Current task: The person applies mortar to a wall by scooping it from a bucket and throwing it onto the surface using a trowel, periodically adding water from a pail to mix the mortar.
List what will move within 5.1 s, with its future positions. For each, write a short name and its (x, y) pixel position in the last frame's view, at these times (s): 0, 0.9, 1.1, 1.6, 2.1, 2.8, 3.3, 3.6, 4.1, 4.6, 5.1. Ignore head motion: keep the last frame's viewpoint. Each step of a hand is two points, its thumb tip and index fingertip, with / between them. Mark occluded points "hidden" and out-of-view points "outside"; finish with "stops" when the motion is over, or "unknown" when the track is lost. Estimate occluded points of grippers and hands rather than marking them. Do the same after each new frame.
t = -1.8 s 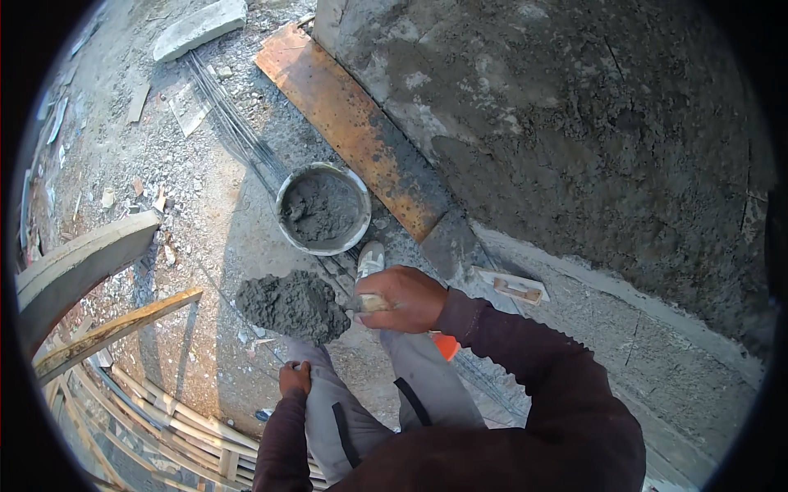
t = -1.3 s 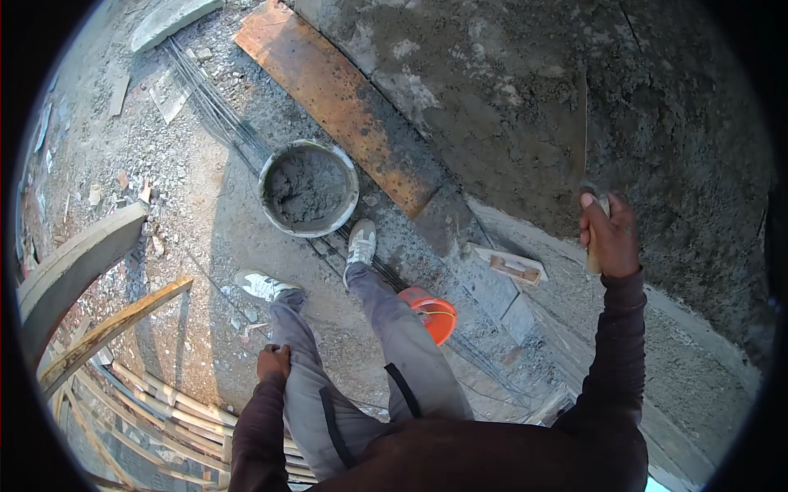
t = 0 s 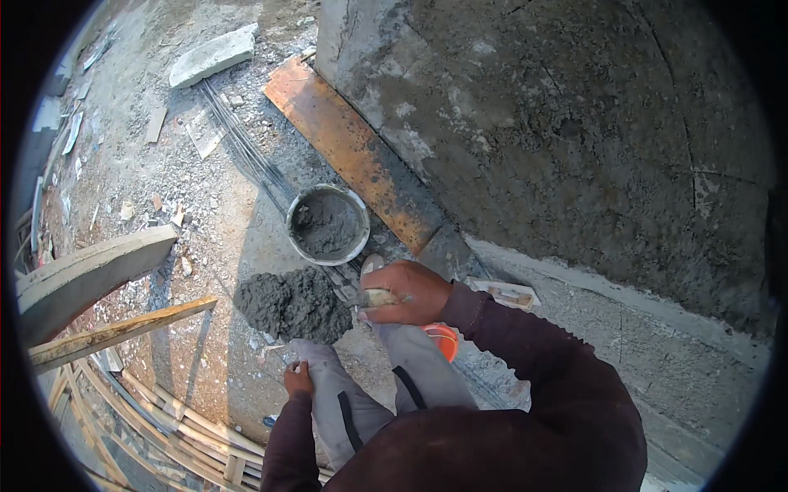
wooden-handled trowel: (323, 304) (370, 215) (336, 241) (337, 236) (320, 230) (317, 218) (324, 215) (338, 209) (353, 209) (322, 224) (336, 246)
left hand: (305, 363)/(300, 365) (299, 361)/(288, 359) (283, 365)/(274, 364) (292, 363)/(283, 361) (299, 252)/(292, 251) (306, 246)/(308, 249) (309, 248)/(311, 253) (303, 252)/(305, 255) (309, 251)/(312, 255) (309, 244)/(311, 245) (312, 255)/(309, 249)
right hand: (370, 306)/(371, 288) (387, 233)/(392, 223) (341, 247)/(348, 241) (341, 234)/(349, 229) (337, 241)/(334, 235) (328, 220)/(317, 228) (337, 231)/(336, 222) (344, 220)/(344, 214) (367, 219)/(370, 214) (337, 226)/(324, 234) (350, 261)/(350, 252)

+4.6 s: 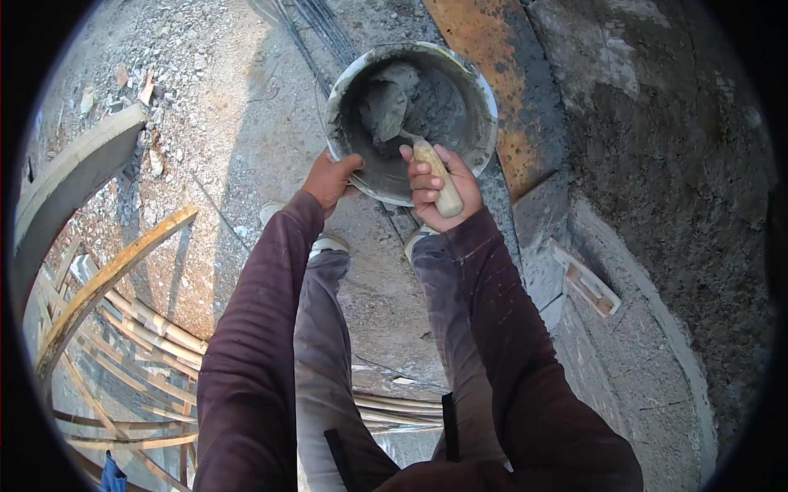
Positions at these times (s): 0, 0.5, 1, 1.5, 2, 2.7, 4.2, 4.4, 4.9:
white mortar bucket: (411, 123) (405, 131) (392, 375) (423, 473) (295, 456) (382, 453) (286, 472) (336, 474) (649, 429)
wooden-handled trowel: (404, 130) (420, 176) (454, 407) outside hidden hidden hidden hidden (629, 458)
left hand: (361, 157)/(363, 156) (365, 181)/(359, 165) (354, 437)/(345, 411) outside (295, 489)/(280, 472) outside/(339, 476) outside/(261, 478) outside/(298, 483) outside
right hand: (438, 144)/(404, 152) (441, 214)/(442, 195) (491, 416)/(486, 400) outside unknown

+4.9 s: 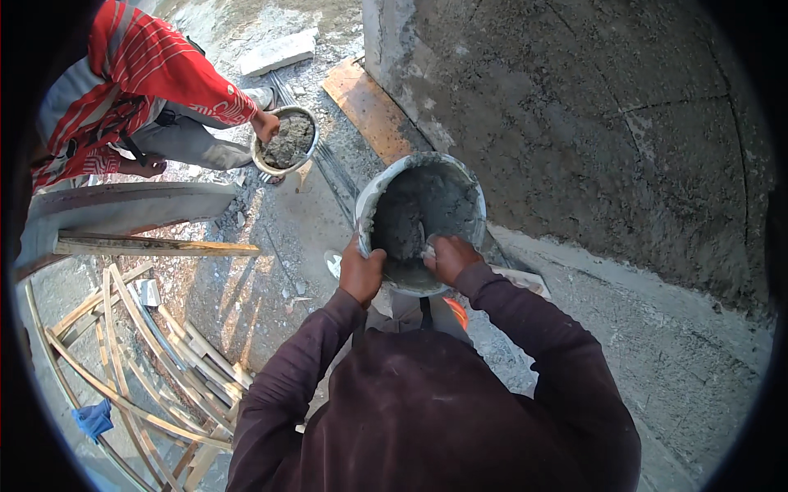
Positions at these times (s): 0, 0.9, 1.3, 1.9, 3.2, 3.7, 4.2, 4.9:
white mortar bucket: (420, 221) (307, 282) (321, 287) (318, 310) (308, 256) (288, 271) (253, 277) (294, 254)
wooden-handled trowel: (422, 241) (581, 148) (482, 279) (326, 325) (402, 214) (302, 299) (215, 318) (607, 85)
left hand: (376, 255)/(373, 235) (289, 326)/(289, 316) (297, 321)/(296, 316) (297, 340)/(293, 323) (282, 298)/(282, 290) (266, 304)/(263, 288) (249, 335)/(249, 325) (273, 297)/(272, 290)
right hand: (431, 260)/(435, 251) (608, 196)/(591, 210) (511, 317)/(511, 301) (348, 343)/(355, 332) (440, 241)/(446, 231) (318, 314)/(325, 301) (252, 327)/(250, 307) (597, 110)/(582, 125)

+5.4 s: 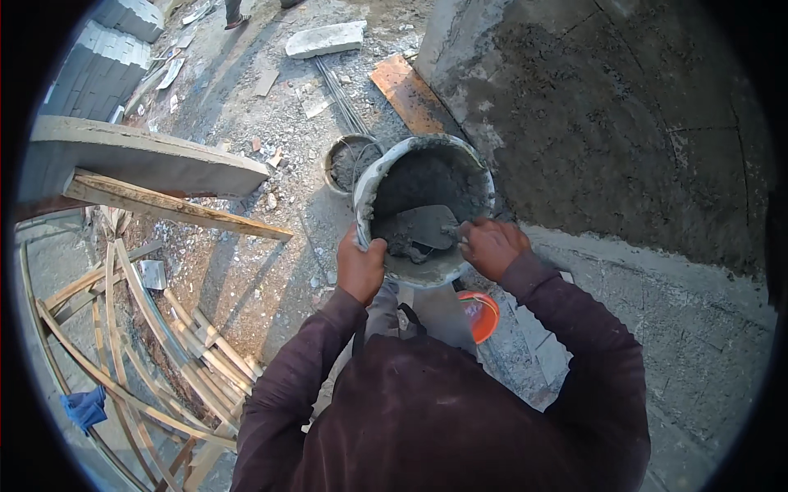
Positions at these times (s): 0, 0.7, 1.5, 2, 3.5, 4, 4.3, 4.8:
white mortar bucket: (424, 209) (329, 250) (335, 252) (411, 197) (327, 226) (335, 221) (367, 197) (393, 213)
wooden-handled trowel: (438, 229) (332, 265) (580, 50) (470, 176) (333, 205) (556, 7) (554, 59) (442, 211)
left hand: (379, 244)/(377, 223) (310, 296)/(300, 281) (319, 299)/(311, 289) (366, 235)/(364, 226) (306, 273)/(300, 260) (314, 263)/(306, 254) (335, 236)/(332, 222) (343, 246)/(339, 214)
right hand: (470, 243)/(473, 235) (354, 279)/(362, 266) (590, 72)/(585, 85) (485, 190)/(486, 182) (374, 217)/(380, 199) (559, 16)/(558, 32) (579, 90)/(573, 98) (450, 242)/(452, 238)

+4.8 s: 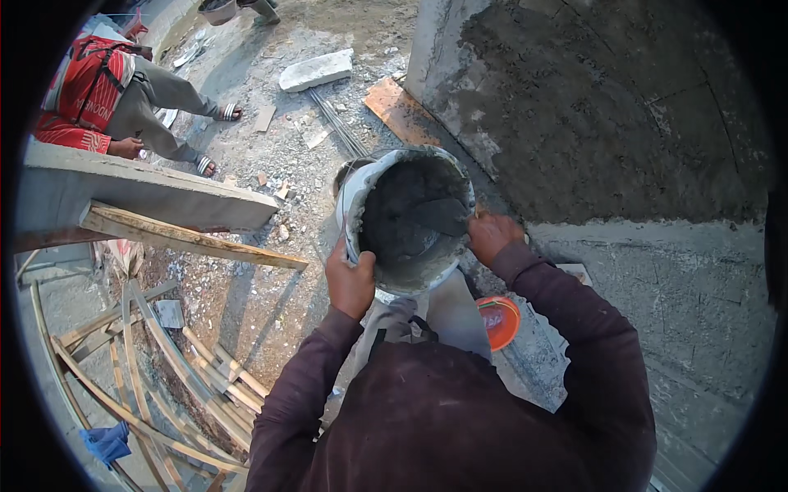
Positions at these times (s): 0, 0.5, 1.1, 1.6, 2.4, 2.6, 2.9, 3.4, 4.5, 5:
white mortar bucket: (408, 221) (384, 259) (343, 297) (411, 245) (379, 250) (359, 255) (327, 268) (350, 247) (392, 245) (373, 247)
wooden-handled trowel: (451, 216) (405, 276) (465, 174) (504, 207) (383, 277) (381, 277) (342, 266) (526, 41) (387, 273) (397, 244)
left hand: (366, 257)/(357, 229) (358, 295)/(352, 280) (334, 338)/(325, 331) (379, 282)/(374, 270) (353, 285)/(339, 255) (335, 293)/(331, 284) (318, 320)/(310, 309) (333, 288)/(325, 283) (364, 285)/(347, 248) (354, 281)/(348, 276)
right hand: (462, 243)/(464, 240) (429, 292)/(432, 277) (490, 168)/(492, 182) (529, 224)/(532, 222) (403, 291)/(408, 281) (412, 289)/(414, 276) (391, 262)/(393, 249) (527, 47)/(526, 60) (388, 283)/(395, 275) (420, 254)/(416, 248)

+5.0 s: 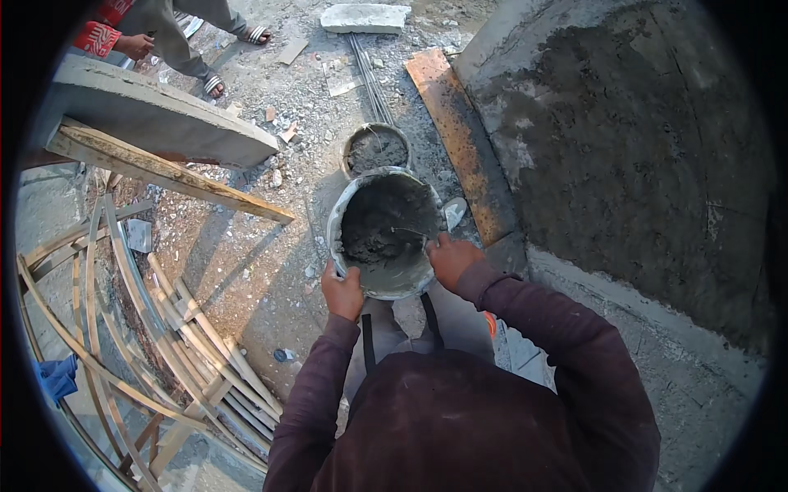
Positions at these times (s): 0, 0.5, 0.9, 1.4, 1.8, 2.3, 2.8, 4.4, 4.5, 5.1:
white mortar bucket: (387, 232) (416, 268) (437, 268) (432, 266) (436, 266) stops
wooden-handled trowel: (416, 239) (380, 272) (380, 272) (380, 272) (380, 272) (380, 272) (380, 272) (407, 272) (408, 273) (416, 293)
clear plastic water scoop: (478, 326) (478, 326) (478, 326) (478, 326) (472, 334) (448, 301) (468, 331) (471, 312) (471, 312) hidden
left hand: (355, 266)/(348, 257) (383, 268)/(385, 258) (415, 268)/(415, 260) (413, 269)/(409, 262) (415, 265)/(414, 259) (415, 268)/(416, 257) (419, 266)/(419, 257) (415, 272)/(415, 267) (416, 273)/(415, 266) (420, 273)/(418, 252)
right hand: (439, 260)/(436, 250) (428, 307)/(431, 305) (464, 338)/(480, 329) (458, 337)/(466, 329) (472, 345)/(475, 345) (447, 310)/(451, 306) (468, 344)/(472, 343) (445, 275)/(436, 270) (446, 276)/(436, 273) (445, 297)/(444, 287)

